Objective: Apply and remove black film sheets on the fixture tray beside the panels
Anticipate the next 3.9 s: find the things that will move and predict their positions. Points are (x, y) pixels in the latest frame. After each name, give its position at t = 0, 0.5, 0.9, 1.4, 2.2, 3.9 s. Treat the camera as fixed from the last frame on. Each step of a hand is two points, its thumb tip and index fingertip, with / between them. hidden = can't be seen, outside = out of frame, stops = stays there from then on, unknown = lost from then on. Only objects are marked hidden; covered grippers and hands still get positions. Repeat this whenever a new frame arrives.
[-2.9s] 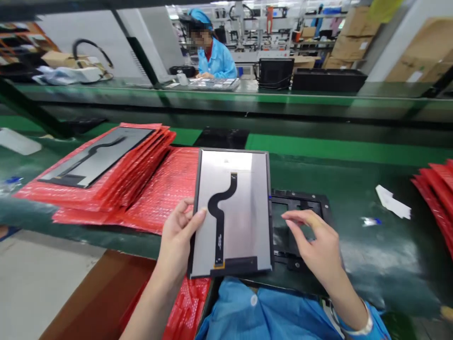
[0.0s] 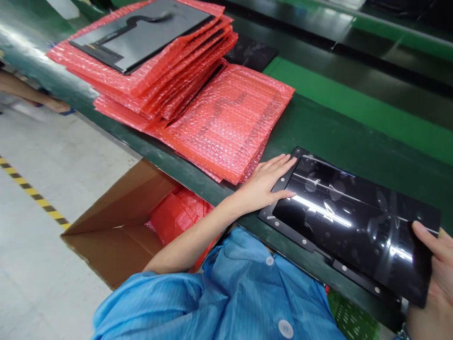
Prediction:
display panel with flex cable: (357, 225) (356, 225) (353, 225) (349, 220) (342, 206) outside
left hand: (299, 198)/(299, 161) (295, 196)/(303, 176) (294, 195)/(304, 179) (294, 192)/(302, 179) (381, 291)/(382, 264) (352, 114)/(314, 130)
right hand: (402, 222)/(413, 221) (395, 222)/(404, 217) (399, 223)/(405, 219) (390, 219)/(403, 240) (378, 197)/(407, 208) outside/(409, 200)

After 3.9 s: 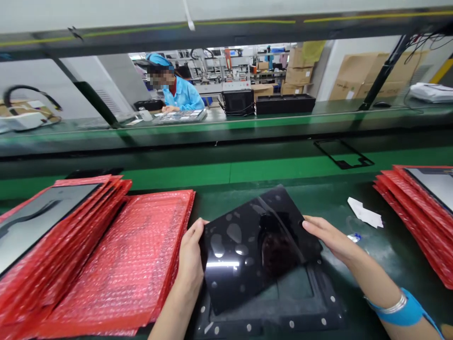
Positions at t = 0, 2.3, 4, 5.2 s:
display panel with flex cable: (258, 247) (198, 188) stops
thin black film frame: (343, 153) hidden (276, 279) (276, 279)
left hand: (210, 220)/(209, 228) (205, 225)/(207, 220) outside (151, 247)/(131, 250)

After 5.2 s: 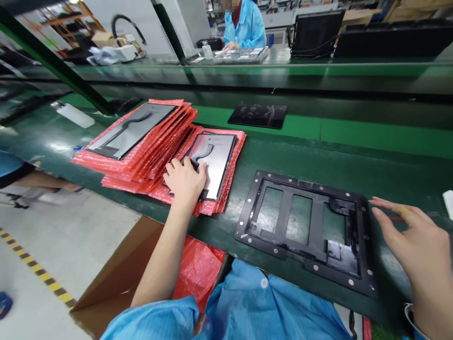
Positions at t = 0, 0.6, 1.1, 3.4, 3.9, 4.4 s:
display panel with flex cable: (207, 164) (205, 165) hidden hidden (323, 224) (320, 227)
left hand: (205, 163)/(191, 161) (188, 175)/(174, 177) unknown

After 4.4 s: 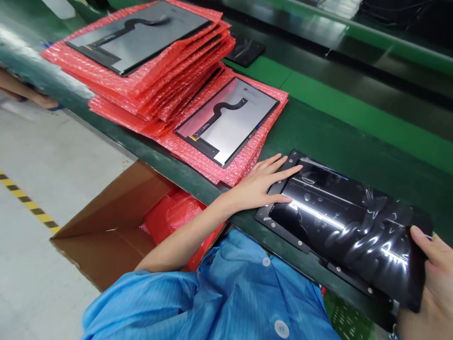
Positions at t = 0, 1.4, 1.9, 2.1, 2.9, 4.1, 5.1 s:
display panel with flex cable: (350, 227) (336, 216) (366, 210) (358, 208) (421, 228) (366, 167) hidden
left hand: (294, 205)/(300, 168) (292, 193)/(301, 183) (358, 278)/(372, 251) (378, 295)/(380, 269) (371, 192)/(367, 180) (307, 114)/(296, 124) (330, 111)/(322, 120)

